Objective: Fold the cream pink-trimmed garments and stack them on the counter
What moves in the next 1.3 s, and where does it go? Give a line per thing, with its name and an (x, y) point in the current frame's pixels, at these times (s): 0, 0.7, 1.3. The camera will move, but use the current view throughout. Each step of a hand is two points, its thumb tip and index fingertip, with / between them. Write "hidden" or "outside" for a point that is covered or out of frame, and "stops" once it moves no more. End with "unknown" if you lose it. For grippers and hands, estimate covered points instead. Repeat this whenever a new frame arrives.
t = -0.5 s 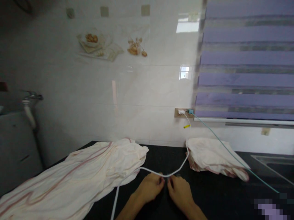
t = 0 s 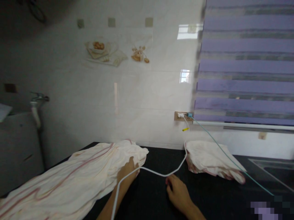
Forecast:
cream pink-trimmed garment: (80, 180) (91, 182) (95, 180)
left hand: (137, 165)/(135, 162) (163, 178)/(164, 179) (166, 179)/(171, 175)
right hand: (171, 186)/(166, 186) (167, 185)/(165, 174) (170, 174)/(167, 175)

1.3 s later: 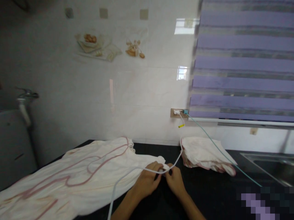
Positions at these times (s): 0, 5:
cream pink-trimmed garment: (90, 177) (141, 182)
left hand: (161, 174)/(166, 170) (134, 158)/(126, 160)
right hand: (165, 170)/(163, 170) (189, 161)/(189, 153)

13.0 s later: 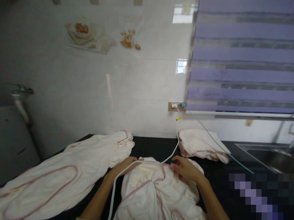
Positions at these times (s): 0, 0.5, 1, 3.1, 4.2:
cream pink-trimmed garment: (156, 193) (157, 187) (157, 191) (156, 191) (159, 191)
left hand: (142, 163)/(139, 165) (134, 155)/(134, 147) (141, 157)/(138, 161) (133, 146)/(134, 150) (154, 171)/(152, 163)
right hand: (172, 168)/(171, 164) (180, 153)/(181, 157) (191, 149)/(193, 144) (171, 169)/(170, 162) (162, 184)/(164, 163)

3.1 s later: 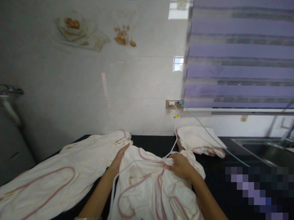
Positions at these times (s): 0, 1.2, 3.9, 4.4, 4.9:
cream pink-trimmed garment: (155, 188) (158, 187) hidden (154, 187) (152, 182)
left hand: (131, 145)/(132, 149) (152, 168)/(151, 161) unknown
right hand: (169, 166)/(169, 159) (161, 181)/(163, 161) unknown

